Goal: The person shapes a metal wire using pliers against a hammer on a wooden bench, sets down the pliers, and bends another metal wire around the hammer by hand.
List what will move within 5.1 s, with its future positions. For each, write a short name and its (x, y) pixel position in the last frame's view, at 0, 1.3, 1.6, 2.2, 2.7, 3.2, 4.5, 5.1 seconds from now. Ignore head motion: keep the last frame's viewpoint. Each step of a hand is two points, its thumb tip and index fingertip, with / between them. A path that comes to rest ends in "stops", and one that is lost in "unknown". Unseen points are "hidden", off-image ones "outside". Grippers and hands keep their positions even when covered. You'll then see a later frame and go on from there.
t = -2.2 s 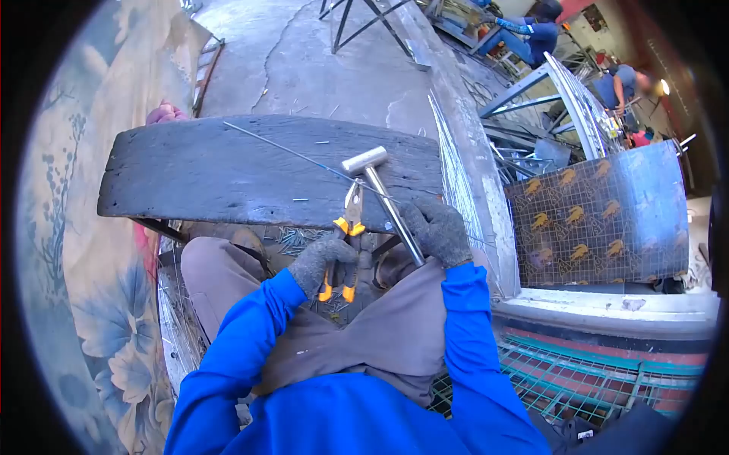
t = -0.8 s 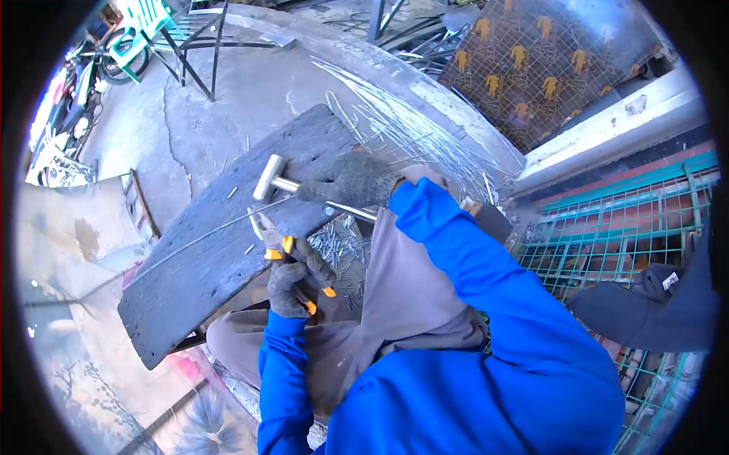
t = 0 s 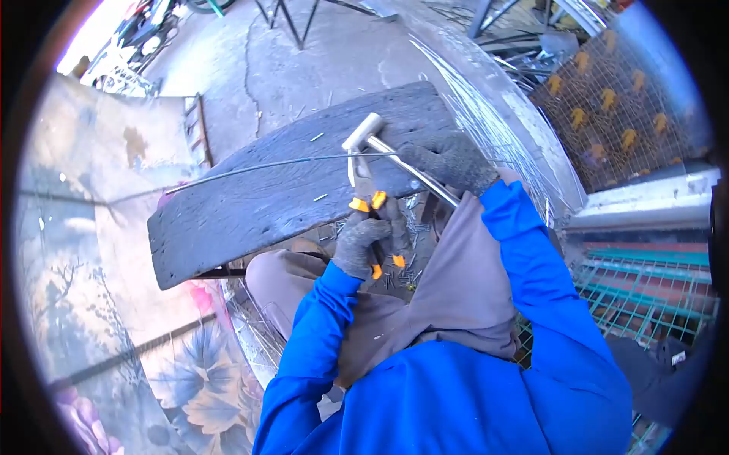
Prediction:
pliers with yellow and black handles: (370, 208) (390, 205) (389, 206) (388, 209) (386, 200) (393, 208) (377, 203) (380, 202)
long thin metal wire: (290, 162) (308, 153) (306, 162) (307, 163) (303, 165) (308, 156) (315, 118) (328, 141)
left hand: (386, 228)/(393, 214) (399, 227)/(412, 206) (399, 230)/(410, 206) (400, 228)/(403, 218) (397, 222)/(401, 211) (404, 228)/(411, 220) (389, 218)/(395, 207) (398, 221)/(405, 213)
right hand: (404, 162)/(405, 156) (409, 156)/(410, 154) (404, 161)/(406, 159) (403, 162)/(404, 160) (401, 157)/(408, 155) (403, 161)/(405, 162) (408, 146)/(406, 146) (410, 144)/(410, 139)

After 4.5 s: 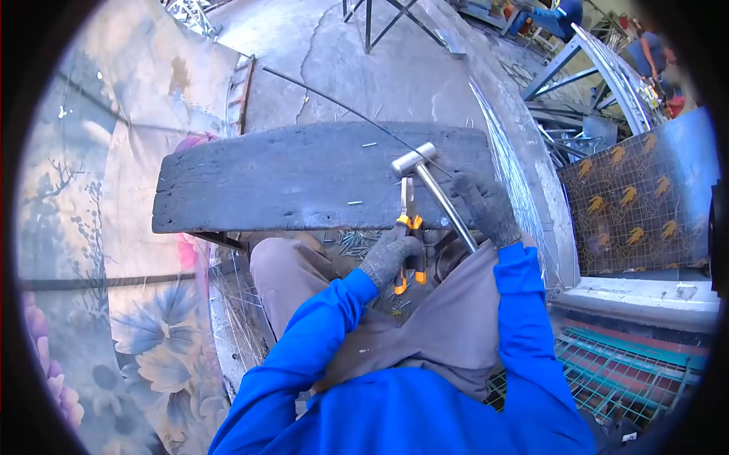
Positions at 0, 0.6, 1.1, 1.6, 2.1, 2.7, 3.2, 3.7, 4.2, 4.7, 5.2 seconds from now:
pliers with yellow and black handles: (409, 227) (414, 228) (434, 234) (430, 234) (411, 221) (404, 222) (402, 226) (394, 221) (390, 219) stops
long thin metal wire: (382, 127) (387, 154) (376, 134) (375, 130) (374, 156) (358, 137) (355, 145) (412, 181) (340, 140) (344, 129) (345, 131)
left hand: (417, 245)/(423, 236) (425, 251)/(431, 245) (436, 259)/(451, 243) (434, 259)/(449, 240) (423, 242)/(430, 233) (416, 244)/(427, 233) (411, 248)/(421, 233) (403, 242)/(415, 229) (398, 245)/(411, 228) (395, 240)/(406, 237) (397, 248)/(411, 233)
right hand: (456, 186)/(452, 185) (460, 185)/(460, 181) (452, 187)/(452, 181) (450, 194)/(448, 178) (471, 172)/(473, 159) (449, 197)/(450, 189) (448, 195)/(444, 195) (443, 206)/(442, 199) (444, 202)/(444, 210) stops

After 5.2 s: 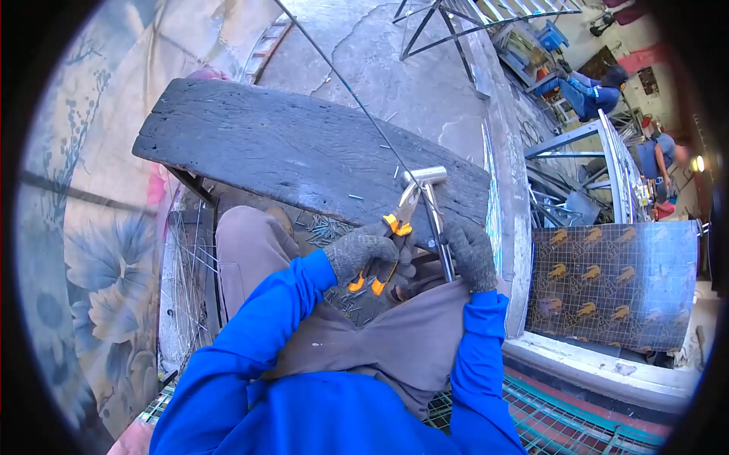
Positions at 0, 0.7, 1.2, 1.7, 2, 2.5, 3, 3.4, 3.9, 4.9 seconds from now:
pliers with yellow and black handles: (395, 229) (399, 229) (399, 228) (399, 229) (399, 230) (400, 231) (392, 236) (393, 241) (394, 228) (411, 247)
long thin metal wire: (378, 127) (384, 128) (384, 127) (382, 127) (385, 125) (382, 128) (373, 131) (359, 143) (389, 132) (446, 143)
left hand: (399, 256)/(412, 245) (398, 258)/(415, 238) (395, 259)/(412, 238) (396, 259)/(416, 239) (394, 259)/(415, 239) (395, 261)/(415, 244) (398, 258)/(399, 262) (396, 265)/(403, 261) (400, 252)/(398, 255) (413, 273)/(418, 270)

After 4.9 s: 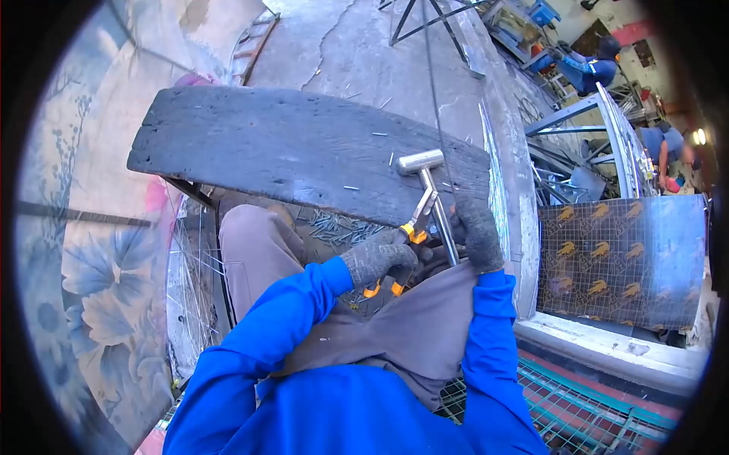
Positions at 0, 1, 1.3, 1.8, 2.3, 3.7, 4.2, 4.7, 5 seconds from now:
long thin metal wire: (439, 125) (389, 120) (386, 125) (385, 123) (382, 123) (373, 133) (442, 131) (508, 136) (481, 168)
left hand: (414, 263)/(420, 259) (410, 267)/(418, 261) (409, 265)/(426, 255) (408, 261)/(425, 246) (409, 261)/(425, 247) (415, 277)/(422, 274) (402, 262)/(400, 258) (409, 266)/(402, 266) (409, 262)/(407, 261)
right hand: (453, 213)/(449, 211) (444, 210)/(440, 222) (446, 210)/(438, 216) (445, 210)/(440, 221) (442, 223)/(439, 209) (442, 215)/(430, 222) (446, 212)/(437, 214) (486, 193)/(464, 190) (461, 201)/(451, 202)

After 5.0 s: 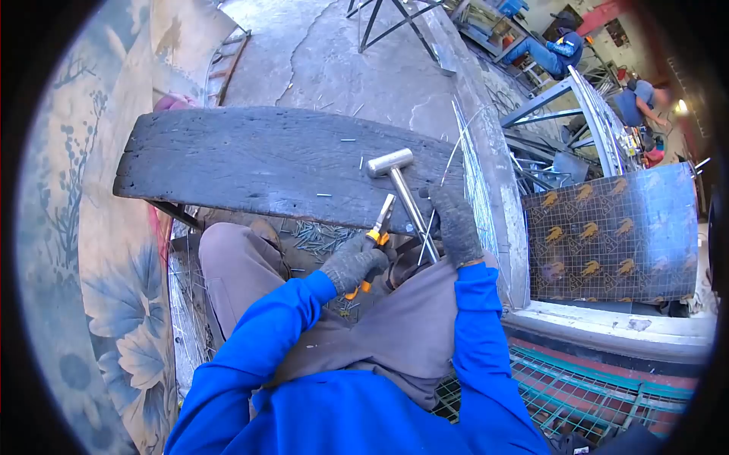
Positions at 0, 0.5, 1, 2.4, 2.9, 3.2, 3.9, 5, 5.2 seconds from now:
pliers with yellow and black handles: (376, 239) (367, 222) (341, 208) (362, 220) (362, 220) (360, 220) (364, 233) (370, 240) (359, 226)
long thin metal wire: (449, 162) (447, 153) (432, 174) (417, 196) (409, 194) (410, 196) (413, 203) (414, 206) (423, 207)
left hand: (386, 261)/(385, 261) (393, 237)/(387, 238) (360, 219)/(362, 214) (370, 240)/(380, 219) (374, 240)/(385, 229) (373, 234)/(380, 228) (372, 260)/(378, 253) (381, 263)/(382, 255) (369, 244)/(367, 237)
right hand: (432, 196)/(423, 199) (407, 190)/(409, 202) (433, 200)/(435, 173) (421, 204)/(420, 192) (417, 205)/(417, 195) (417, 206)/(417, 196) (416, 205)/(418, 211) (415, 209)/(416, 208) (425, 208)/(425, 212)

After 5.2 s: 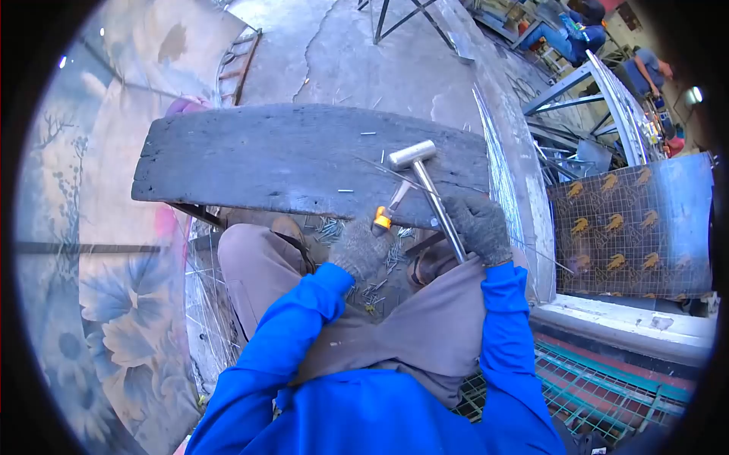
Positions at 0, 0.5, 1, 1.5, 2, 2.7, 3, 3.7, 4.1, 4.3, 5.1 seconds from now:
pliers with yellow and black handles: (382, 222) (384, 222) (380, 220) (379, 221) (380, 222) (380, 219) (379, 214) (376, 219) (391, 241) (384, 254) (267, 164)
long thin metal wire: (447, 201) (457, 205) (455, 206) (454, 205) (454, 205) (454, 204) (452, 203) (457, 206) (466, 188) (465, 190) (465, 179)
left hand: (392, 240)/(390, 233) (399, 239)/(411, 223) (389, 239)/(404, 218) (385, 244)/(403, 230) (386, 247)/(409, 231) (394, 237)/(399, 231) (389, 235)/(390, 233) (389, 236)/(389, 232) (394, 259)/(392, 250) (383, 269)/(382, 252) (273, 179)/(268, 155)
right hand: (449, 203)/(449, 206) (458, 202)/(453, 198) (456, 206)/(452, 205) (454, 206)/(452, 204) (454, 205)/(452, 203) (451, 205)/(451, 203) (454, 204)/(452, 203) (458, 205)/(454, 203) (465, 192)/(466, 193) (467, 192)/(466, 193) (469, 185)/(466, 182)

